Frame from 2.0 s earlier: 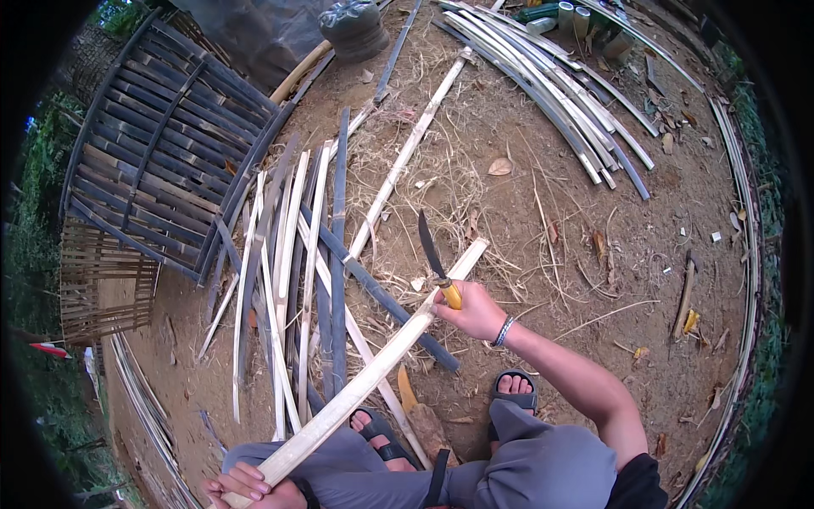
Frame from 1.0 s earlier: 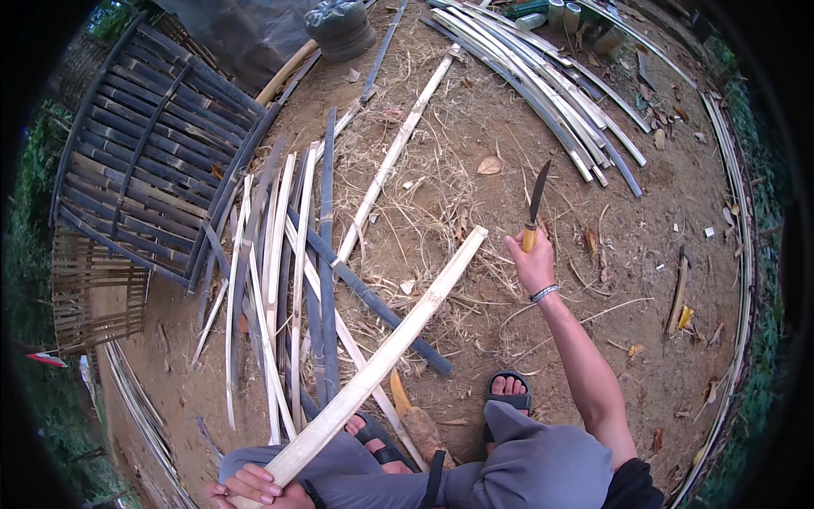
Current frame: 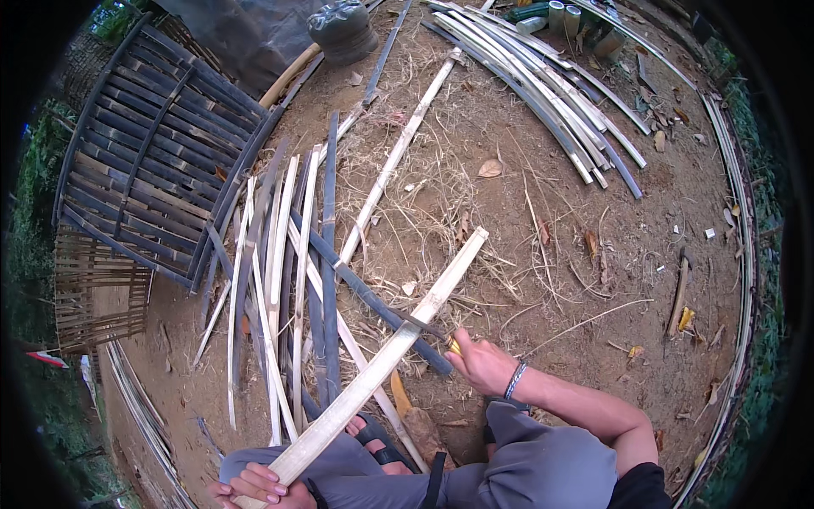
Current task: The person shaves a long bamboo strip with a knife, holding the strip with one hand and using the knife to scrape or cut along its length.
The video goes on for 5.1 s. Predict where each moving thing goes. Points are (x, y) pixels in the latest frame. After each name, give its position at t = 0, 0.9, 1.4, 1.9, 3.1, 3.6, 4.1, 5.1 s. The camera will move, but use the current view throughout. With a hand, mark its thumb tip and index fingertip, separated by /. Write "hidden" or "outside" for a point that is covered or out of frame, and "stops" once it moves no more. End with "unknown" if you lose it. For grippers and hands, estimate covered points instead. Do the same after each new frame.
long pale bamboo strip: (359, 389) (363, 385) (361, 387) (362, 382) (362, 371) (356, 362) (357, 359) (363, 368)
knife with yellow handle: (432, 332) (433, 327) (440, 316) (444, 307) (472, 272) (452, 284) (481, 259) (434, 301)
left hand: (222, 499)/(225, 487) (224, 498)/(229, 489) (223, 496)/(229, 486) (222, 493)/(230, 486) (213, 486)/(222, 475) (203, 467)/(212, 454) (201, 464)/(209, 450) (215, 495)/(215, 473)
right hand: (451, 354)/(464, 347) (454, 340)/(467, 331) (463, 337)/(475, 330) (465, 337)/(475, 329) (483, 309)/(491, 306) (482, 298)/(484, 298) (498, 282)/(499, 280) (461, 317)/(471, 313)

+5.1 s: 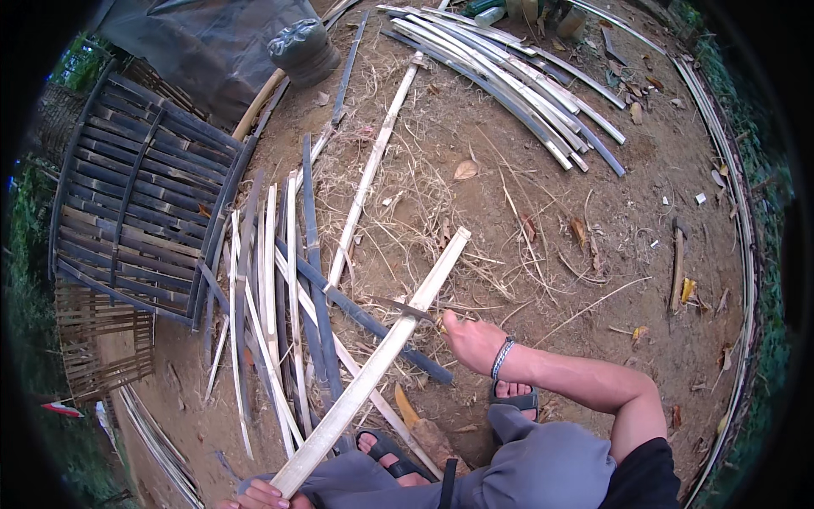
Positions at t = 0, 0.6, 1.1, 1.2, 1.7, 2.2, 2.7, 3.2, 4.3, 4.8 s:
long pale bamboo strip: (357, 392) (364, 394) (371, 384) (370, 387) (374, 387) (362, 418) (356, 427) (347, 418) (351, 410) (346, 410)
knife with yellow handle: (422, 316) (443, 290) (476, 247) (463, 257) (483, 236) (432, 343) (462, 309) (445, 324) (476, 284) (442, 320)
left hand: outside/(230, 504) outside outside outside outside outside outside outside stops
right hand: (452, 328)/(461, 322) (470, 304)/(471, 303) (500, 258)/(498, 260) (485, 267)/(485, 266) (503, 248)/(503, 244) (456, 353)/(467, 344) (476, 332)/(486, 328) (465, 341)/(476, 336) (494, 303)/(498, 299) (468, 331)/(470, 327)

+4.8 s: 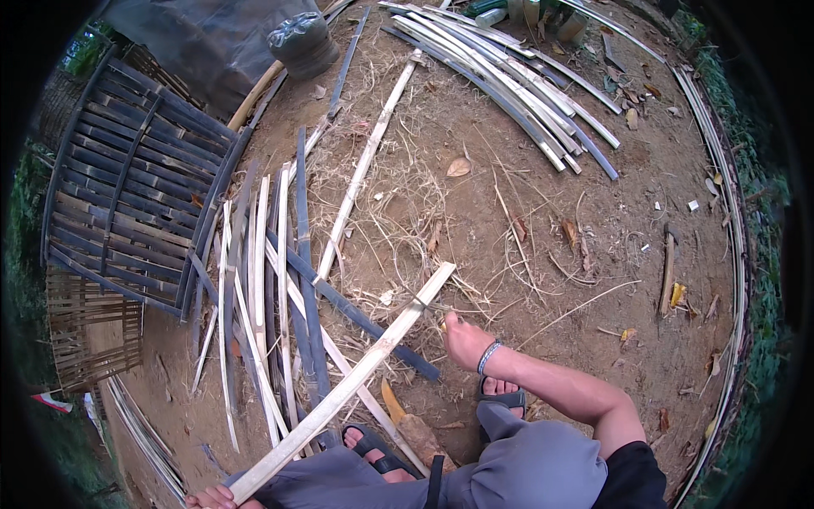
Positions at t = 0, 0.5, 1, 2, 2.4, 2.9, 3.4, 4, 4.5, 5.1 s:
long pale bamboo strip: (333, 402) (337, 402) (334, 406) (338, 405) (336, 404) (330, 418) (331, 426) stops
knife with yellow handle: (431, 314) (463, 279) (407, 347) (437, 303) (439, 306) (439, 312) (420, 349) (412, 327) (408, 342) (406, 353)
left hand: outside/(190, 500) outside/(190, 500) outside/(192, 505) outside outside/(191, 506) outside outside outside outside outside
right hand: (457, 326)/(460, 322) (480, 303)/(483, 299) (438, 365)/(440, 359) (461, 322)/(463, 319) (463, 325)/(465, 319) (460, 334)/(465, 331) (443, 367)/(453, 358) (444, 355)/(452, 349) (440, 365)/(446, 357) (435, 369)/(443, 362)

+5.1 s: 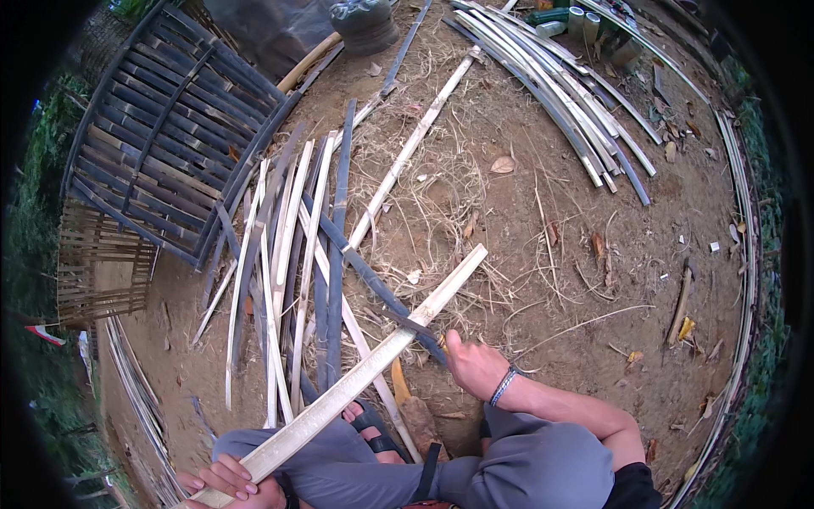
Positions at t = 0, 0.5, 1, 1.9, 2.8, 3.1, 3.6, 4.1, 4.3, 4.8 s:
knife with yellow handle: (426, 332) (416, 336) (429, 322) (422, 335) (431, 322) (437, 320) (473, 274) (456, 261) (461, 260) (500, 256)
right hand: (451, 353)/(460, 347) (456, 357)/(456, 351) (457, 347)/(462, 342) (453, 343)/(463, 338) (451, 344)/(464, 338) (458, 341)/(469, 336) (459, 320)/(471, 311) (442, 308)/(450, 294) (446, 302)/(455, 291) (480, 297)/(495, 282)

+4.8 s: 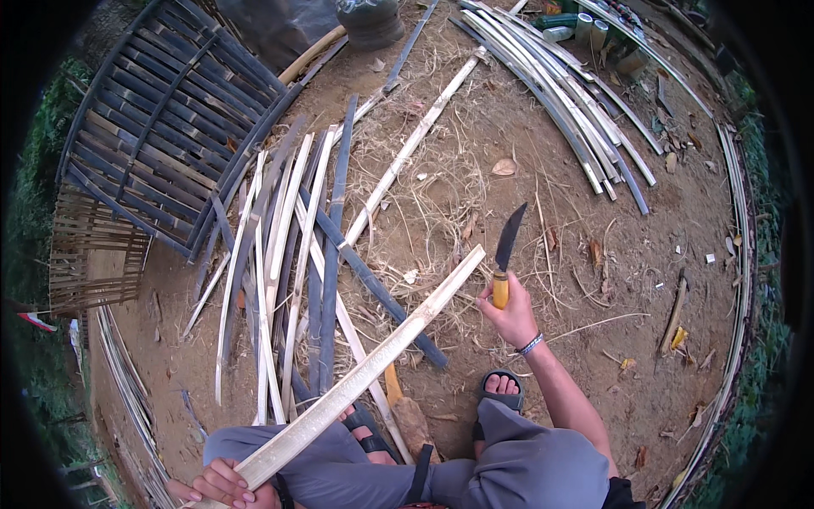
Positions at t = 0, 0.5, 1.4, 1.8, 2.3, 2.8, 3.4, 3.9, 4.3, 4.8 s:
long pale bamboo strip: (343, 393) (344, 394) (340, 398) (341, 398) (343, 392) (283, 411) (42, 239) (59, 277) (88, 313) (104, 363)
knife with yellow handle: (502, 258) (446, 267) (450, 307) (442, 324) (430, 336) (447, 307) (462, 248) (473, 259) (461, 256) (459, 262)
left hand: (183, 508)/(196, 497) outside/(200, 499) (183, 508)/(197, 496) outside/(198, 498) (184, 504)/(198, 494) (136, 471)/(162, 470) unknown
right hand: (480, 299)/(496, 284) (437, 316)/(445, 299) (445, 319)/(455, 303) (460, 348)/(470, 337) (456, 351)/(468, 347) (468, 341)/(476, 326) (472, 295)/(485, 290) (479, 303)/(492, 298) (465, 305)/(479, 300) (467, 306)/(480, 302)

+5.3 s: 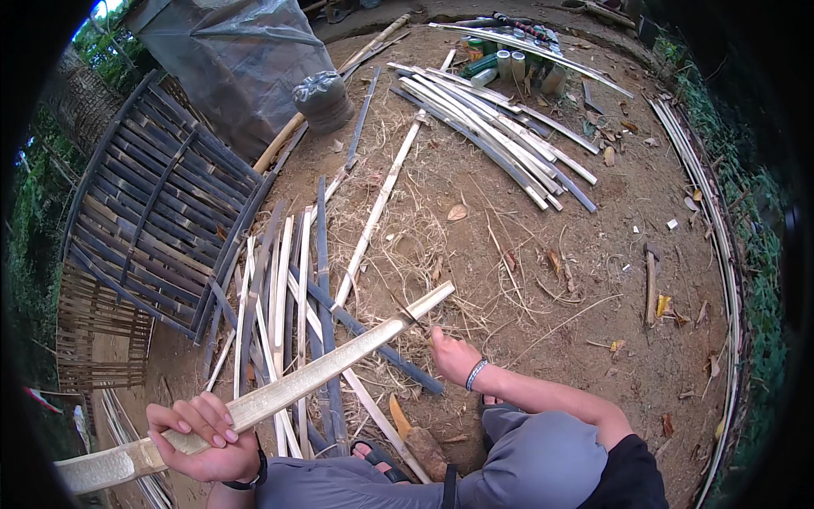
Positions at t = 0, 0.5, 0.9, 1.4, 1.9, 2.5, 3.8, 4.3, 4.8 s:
long pale bamboo strip: (305, 379) (317, 368) (301, 347) stops
knife with yellow handle: (415, 319) (450, 300) (423, 307) (440, 306) (434, 307) (420, 313) (414, 315) (449, 296) (427, 311)
left hand: (149, 424)/(181, 426) (144, 420)/(174, 423) (138, 372)/(157, 372) (139, 372)/(158, 371) (138, 374)/(158, 373) (141, 368)/(160, 370) (136, 373)/(157, 376) (136, 366)/(158, 370) (135, 373)/(155, 374)
right hand: (444, 348)/(445, 339) (466, 322)/(467, 316) (441, 334)/(441, 327) (458, 329)/(460, 322) (455, 333)/(454, 327) (440, 336)/(442, 331) (437, 341)/(439, 334) (463, 321)/(464, 317) (448, 335)/(449, 326)

